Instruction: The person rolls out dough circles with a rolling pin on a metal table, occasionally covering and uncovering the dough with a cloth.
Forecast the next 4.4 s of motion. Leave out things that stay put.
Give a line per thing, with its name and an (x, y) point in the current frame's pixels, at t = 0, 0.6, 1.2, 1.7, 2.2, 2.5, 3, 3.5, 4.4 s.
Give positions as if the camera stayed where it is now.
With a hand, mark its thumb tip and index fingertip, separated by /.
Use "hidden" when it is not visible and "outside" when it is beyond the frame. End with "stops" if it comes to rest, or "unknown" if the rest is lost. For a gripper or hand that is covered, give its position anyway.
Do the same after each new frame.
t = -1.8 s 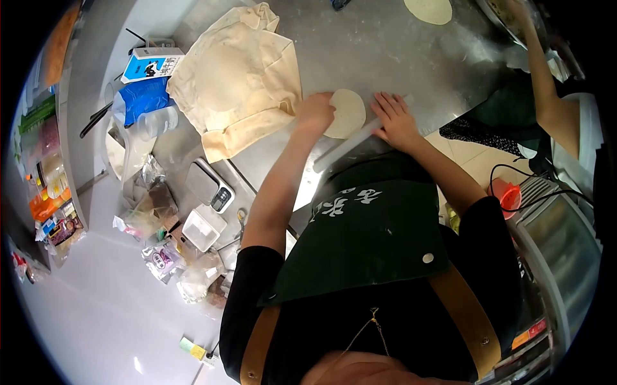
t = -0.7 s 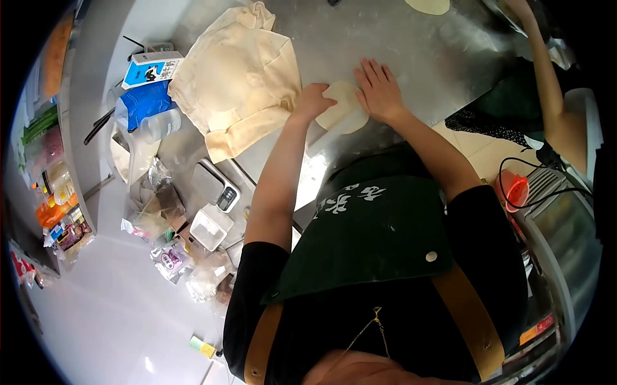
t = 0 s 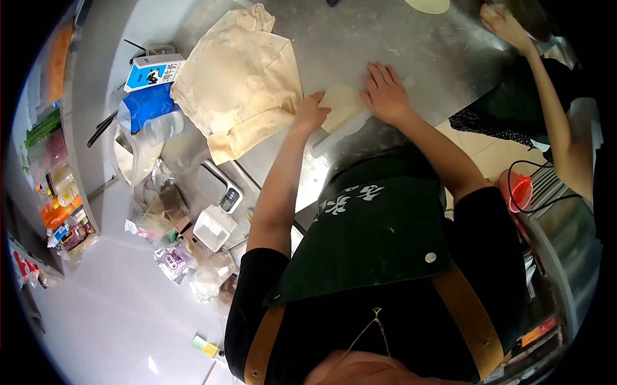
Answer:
white plastic rolling pin: (362, 117) (372, 130) (362, 120) (366, 122) (365, 120) (358, 118) (362, 122) (372, 122) (377, 138)
left hand: (328, 110)/(327, 97) (338, 111)/(335, 101) (329, 110)/(326, 97) (339, 102)/(336, 93) (328, 107)/(327, 99) (327, 98)/(328, 92) (332, 100)/(331, 95) (324, 113)/(322, 103) (340, 111)/(335, 105)
right hand: (364, 93)/(366, 77) (387, 127)/(382, 113) (364, 94)/(366, 76) (371, 107)/(370, 84) (385, 115)/(384, 100) (372, 101)/(373, 80) (371, 110)/(370, 89) (387, 118)/(385, 107) (398, 129)/(394, 118)

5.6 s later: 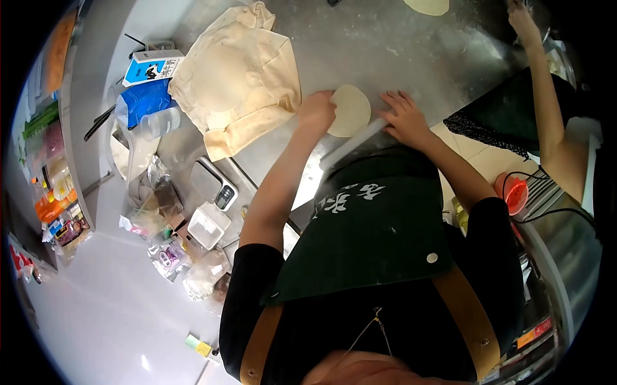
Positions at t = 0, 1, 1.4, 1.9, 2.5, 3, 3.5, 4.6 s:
flat round dough sheet: (348, 111) (341, 109) (351, 113) (338, 106) (339, 106) (359, 108) outside (443, 12)
white plastic rolling pin: (368, 132) (347, 107) (377, 137) (353, 116) (363, 123) (391, 143) (420, 130) (416, 116)
left hand: (334, 106)/(328, 100) (328, 103)/(325, 98) (340, 115)/(337, 106) (322, 110)/(320, 104) (325, 115)/(321, 114) (353, 109)/(345, 112) outside (389, 33)/(388, 34)
right hand: (387, 127)/(383, 114) (349, 79)/(352, 58) (402, 126)/(399, 118) (361, 92)/(364, 73) (376, 117)/(376, 96) (421, 142)/(420, 132) (447, 140)/(450, 128) (434, 124)/(438, 112)

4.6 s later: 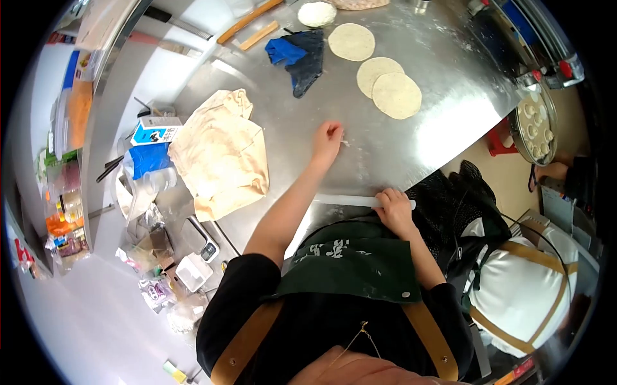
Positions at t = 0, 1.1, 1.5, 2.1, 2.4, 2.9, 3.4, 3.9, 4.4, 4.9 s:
white plastic rolling pin: (362, 201) (284, 135) stops
left hand: (341, 128)/(340, 128) (272, 205)/(252, 201) (276, 204)/(255, 198) (276, 204)/(257, 197) (271, 212)/(253, 204) (250, 241)/(243, 234) (258, 238)/(253, 233) (260, 238)/(257, 234) (262, 235)/(260, 231) (263, 234)/(262, 231)
right hand: (376, 209)/(379, 198) (302, 96)/(301, 90) (326, 14)/(326, 14) (324, 86)/(323, 87) (288, 183)/(286, 182) (293, 207)/(290, 205) (331, 190)/(325, 186) (291, 204)/(291, 202) (284, 190)/(280, 185) (320, 171)/(316, 168)

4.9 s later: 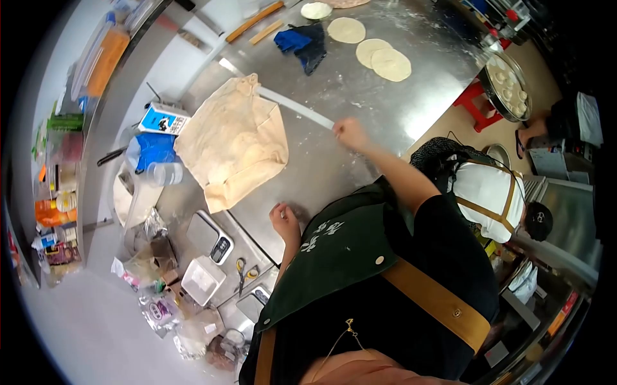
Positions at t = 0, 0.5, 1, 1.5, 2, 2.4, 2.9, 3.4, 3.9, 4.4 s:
flat round dough sheet: (391, 64) (391, 64) (391, 64) (391, 64) (391, 64) (391, 64) (394, 67) (390, 68) (412, 65) (349, 114)
white plastic rolling pin: (300, 109) (300, 109) (300, 109) (296, 108) (387, 102) (416, 112) (415, 113) (413, 114) (419, 116) (415, 124)
left hand: (287, 208)/(285, 205) (288, 210)/(285, 207) (287, 209)/(283, 205) (293, 197)/(290, 190) (339, 132)/(330, 116) (369, 74)/(363, 67) (378, 58)/(373, 52) (380, 59)/(372, 58) (407, 59)/(403, 56) (336, 109)/(332, 109)
right hand: (338, 133)/(334, 132) (350, 109)/(347, 107) (333, 141)/(328, 139) (312, 122)/(314, 112) (387, 133)/(393, 132) (405, 129)/(408, 132) (405, 130)/(408, 132) (408, 129)/(409, 132) (413, 126)/(413, 130) (414, 143)/(412, 148)

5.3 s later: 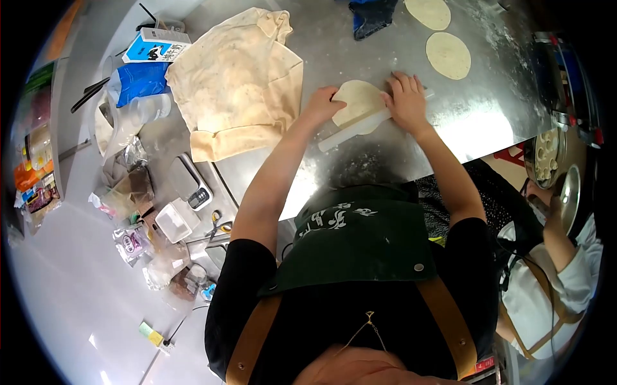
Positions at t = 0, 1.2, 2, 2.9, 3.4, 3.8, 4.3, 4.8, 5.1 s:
flat round dough sheet: (358, 106) (374, 112) (355, 110) (369, 112) (350, 110) (349, 110) (351, 108) stops
white plastic rolling pin: (376, 119) (389, 142) (370, 130) (390, 142) (373, 123) (369, 117) (373, 126) (389, 132) (372, 123)
left hand: (344, 105)/(341, 97) (366, 115)/(362, 105) (344, 104)/(340, 100) (360, 111)/(356, 101) (336, 109)/(335, 98) (341, 101)/(338, 95) (343, 105)/(339, 94) (339, 113)/(338, 100) (342, 110)/(338, 100)
right hand: (384, 94)/(390, 79) (404, 144)/(401, 129) (382, 101)/(387, 81) (403, 144)/(400, 130) (371, 102)/(377, 86) (367, 86)/(373, 65) (377, 111)/(380, 89) (402, 134)/(400, 122) (375, 101)/(380, 85)

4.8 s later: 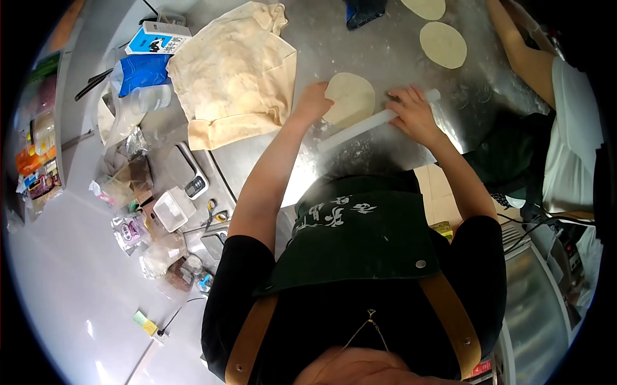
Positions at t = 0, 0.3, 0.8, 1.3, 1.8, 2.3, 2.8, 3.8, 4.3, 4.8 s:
flat round dough sheet: (348, 100) (346, 100) (344, 99) (354, 103) (346, 95) (343, 95) (349, 96) (346, 91) (347, 92) (356, 89)
white plastic rolling pin: (381, 117) (363, 109) (356, 112) (374, 126) (364, 110) (357, 98) (368, 122) (378, 91) (360, 82) (390, 105)
left hand: (332, 100)/(331, 88) (334, 98)/(331, 88) (338, 91)/(335, 84) (346, 100)/(340, 94) (326, 98)/(326, 90) (332, 89)/(329, 85) (337, 91)/(332, 85) (333, 95)/(328, 93) (335, 89)/(329, 88) (347, 94)/(342, 86)
right hand: (394, 120)/(391, 107) (366, 88)/(371, 72) (367, 84)/(373, 62) (387, 129)/(385, 112) (379, 105)/(378, 92) (358, 67)/(361, 46) (386, 123)/(382, 108) (368, 76)/(361, 57) (336, 59)/(330, 37) (401, 103)/(392, 92)

